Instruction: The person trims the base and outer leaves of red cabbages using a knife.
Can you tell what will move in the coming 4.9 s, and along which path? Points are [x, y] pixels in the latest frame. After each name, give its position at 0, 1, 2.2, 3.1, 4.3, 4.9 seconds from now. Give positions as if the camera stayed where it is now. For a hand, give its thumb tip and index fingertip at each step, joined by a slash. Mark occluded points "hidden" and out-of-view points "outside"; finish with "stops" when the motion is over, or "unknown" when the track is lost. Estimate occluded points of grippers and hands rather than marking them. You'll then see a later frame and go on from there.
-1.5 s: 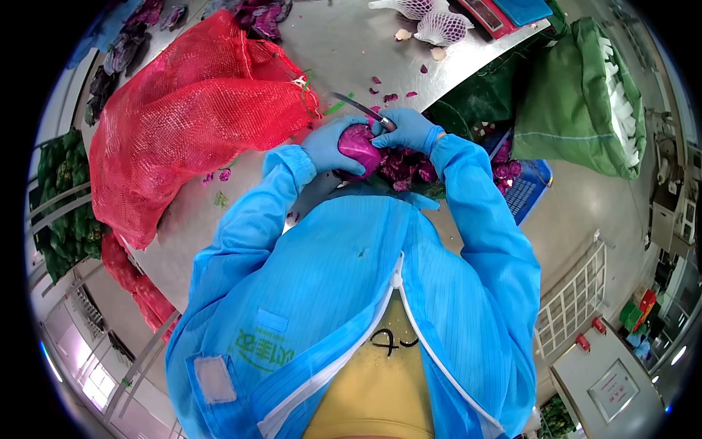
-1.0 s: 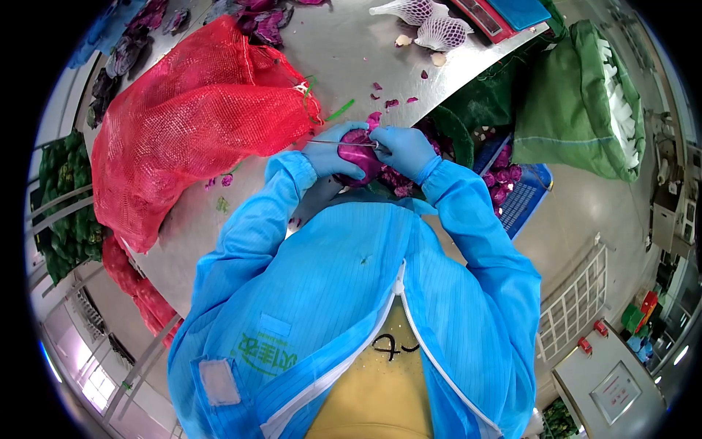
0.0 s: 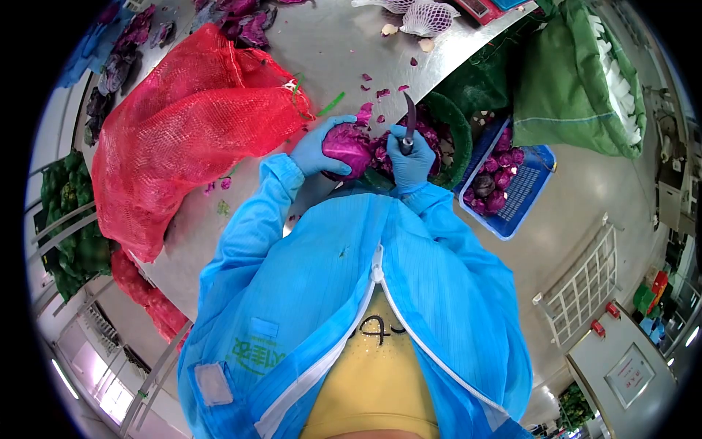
red cabbage: [347, 150] [346, 159] [326, 147] [322, 144] [381, 151] [346, 126]
curved knife: [410, 121] [383, 113] [357, 129] [365, 112] [408, 93] [409, 103]
left hand: [348, 173]/[355, 122] [351, 188]/[344, 129] [343, 177]/[318, 123] [336, 166]/[310, 118] [339, 136]/[362, 130] [313, 115]/[379, 128]
right hand: [390, 137]/[395, 129] [370, 146]/[367, 131] [345, 155]/[351, 146] [359, 140]/[364, 119] [394, 119]/[375, 118] [396, 110]/[379, 120]

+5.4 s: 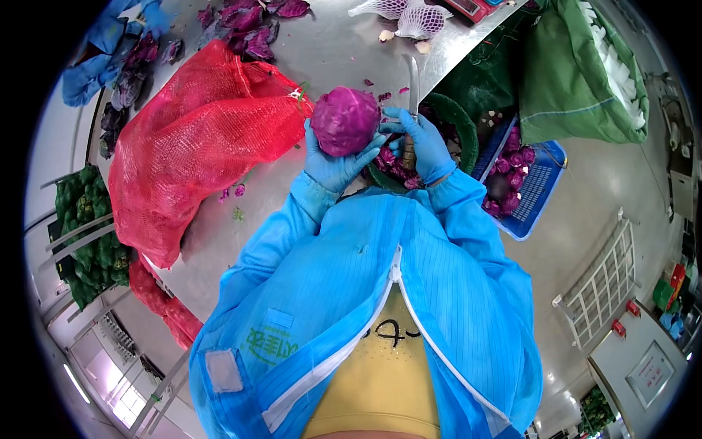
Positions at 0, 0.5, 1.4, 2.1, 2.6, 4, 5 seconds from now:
curved knife: [414, 101] [384, 100] [357, 123] [359, 120] [366, 119] [354, 127] [365, 125]
left hand: [310, 120]/[369, 119] [347, 144]/[330, 106] [367, 152]/[317, 116] [371, 149]/[322, 117] [372, 147]/[322, 116] [363, 157]/[314, 116] [367, 156]/[321, 118]
right hand: [401, 112]/[387, 112] [382, 125]/[383, 112] [364, 140]/[374, 114] [363, 133]/[374, 108] [365, 130]/[376, 109] [362, 142]/[373, 114] [368, 135]/[377, 116]

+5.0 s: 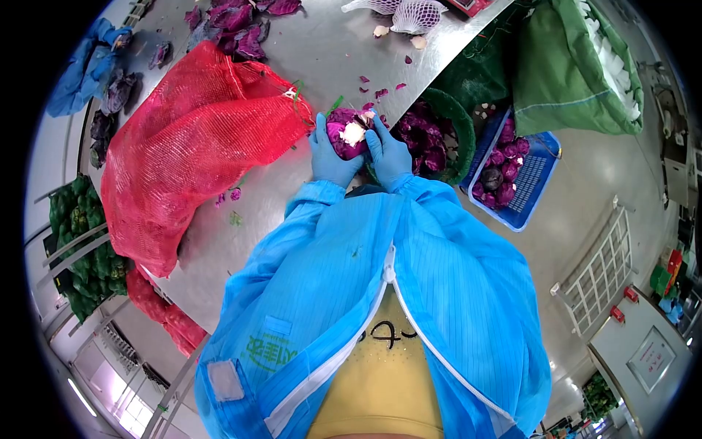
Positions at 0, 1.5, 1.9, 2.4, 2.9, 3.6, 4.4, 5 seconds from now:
curved knife: [363, 123] [356, 105] [373, 108] [379, 107] [395, 102] [360, 111] [368, 97] [347, 113]
left hand: [366, 154]/[317, 117] [372, 156]/[345, 105] [378, 156]/[354, 104] [371, 157]/[333, 105] [367, 165]/[328, 114] [365, 161]/[331, 110] [369, 164]/[332, 116] [369, 165]/[333, 116]
right hand: [367, 133]/[375, 113] [375, 130]/[376, 113] [379, 126]/[381, 113] [372, 121]/[374, 111] [384, 121]/[397, 107] [372, 129]/[372, 112] [376, 107]/[379, 103] [363, 126]/[367, 115]

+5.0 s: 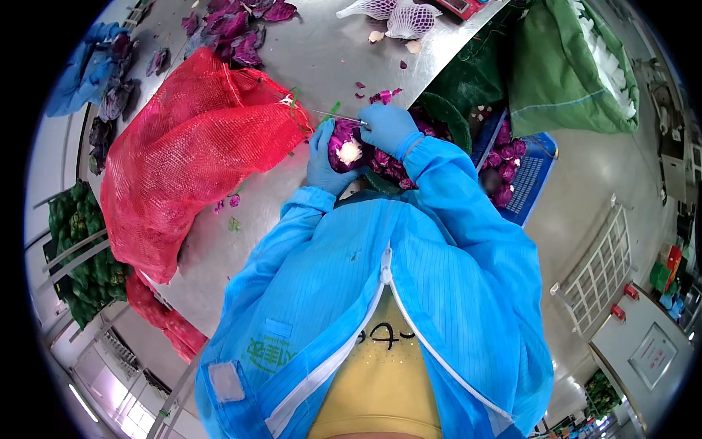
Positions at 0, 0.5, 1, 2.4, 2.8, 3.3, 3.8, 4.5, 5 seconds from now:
red cabbage: [348, 146] [348, 145] [348, 144] [350, 148] [347, 148] [350, 143] [330, 135] [342, 137] [343, 136]
curved knife: [343, 119] [366, 101] [349, 108] [377, 112] [382, 106] [415, 113] [420, 116] [421, 123] [344, 150]
torn purple cabbage leaf: hidden hidden hidden hidden hidden [375, 141] [375, 145] [399, 120] hidden
right hand: [359, 132]/[363, 120] [360, 123]/[361, 117] [361, 115]/[365, 113] [367, 138]/[367, 127] [376, 136]/[371, 129] [384, 137]/[386, 129] [386, 145]/[390, 133] [401, 131]/[414, 116] [370, 140]/[370, 136]

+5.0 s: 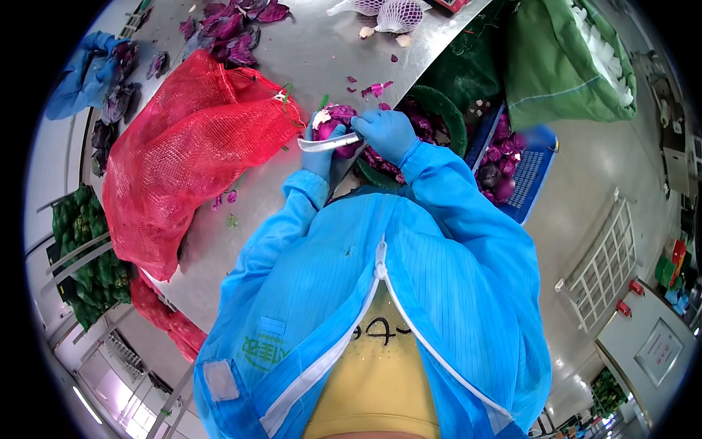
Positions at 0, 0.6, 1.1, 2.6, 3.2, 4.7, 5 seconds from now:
red cabbage: [335, 130] [337, 131] [341, 135] [340, 135] [336, 143] [339, 158] [341, 157]
curved knife: [335, 143] [374, 103] [388, 107] [371, 99] [375, 115] [391, 101] [365, 130]
left hand: [342, 128]/[320, 113] [301, 124]/[343, 121] [320, 122]/[342, 126] [336, 132]/[326, 125] [308, 130]/[350, 131] [309, 137]/[344, 135] [317, 140]/[350, 139]
right hand: [360, 132]/[360, 128] [361, 121]/[360, 112] [365, 129]/[368, 118] [383, 120]/[388, 115] [358, 131]/[363, 98] [387, 120]/[395, 106] [357, 150]/[349, 123]

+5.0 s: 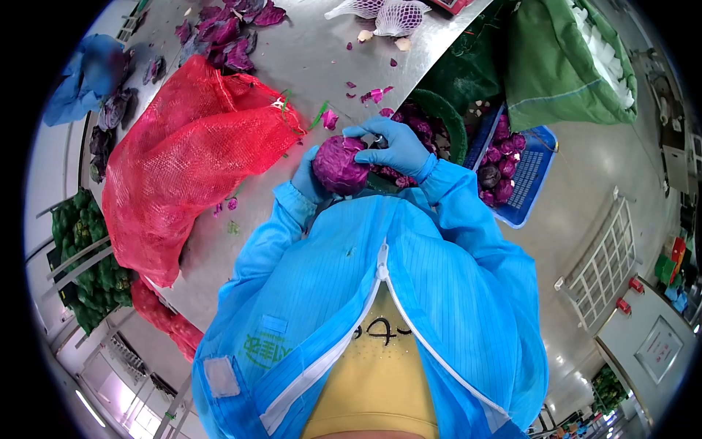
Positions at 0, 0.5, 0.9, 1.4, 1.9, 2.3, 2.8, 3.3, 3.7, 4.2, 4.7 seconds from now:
red cabbage: [341, 165] [342, 167] [331, 170] [335, 141] [337, 134] [339, 138] [343, 141] [341, 142] [338, 143] [354, 149] [358, 168]
curved knife: [365, 138] [398, 96] [370, 109] [396, 101] [359, 116] [358, 121] [342, 136] [348, 129] [412, 101] [405, 109] [389, 139]
left hand: [317, 147]/[350, 145] [317, 151]/[344, 149] [355, 171]/[357, 144] [302, 133]/[353, 131] [305, 129]/[348, 122] [312, 126]/[351, 122] [318, 127]/[350, 125] [315, 129]/[348, 128] [302, 134]/[350, 136] [324, 134]/[344, 118] [354, 181]/[361, 135]
right hand: [358, 159]/[349, 130] [382, 119]/[383, 120] [362, 154]/[352, 127] [380, 124]/[383, 113] [350, 150]/[356, 126] [349, 148]/[356, 125] [352, 153]/[353, 134] [353, 154]/[357, 140] [397, 125]/[407, 110] [388, 144]/[380, 113] [375, 169]/[377, 122]

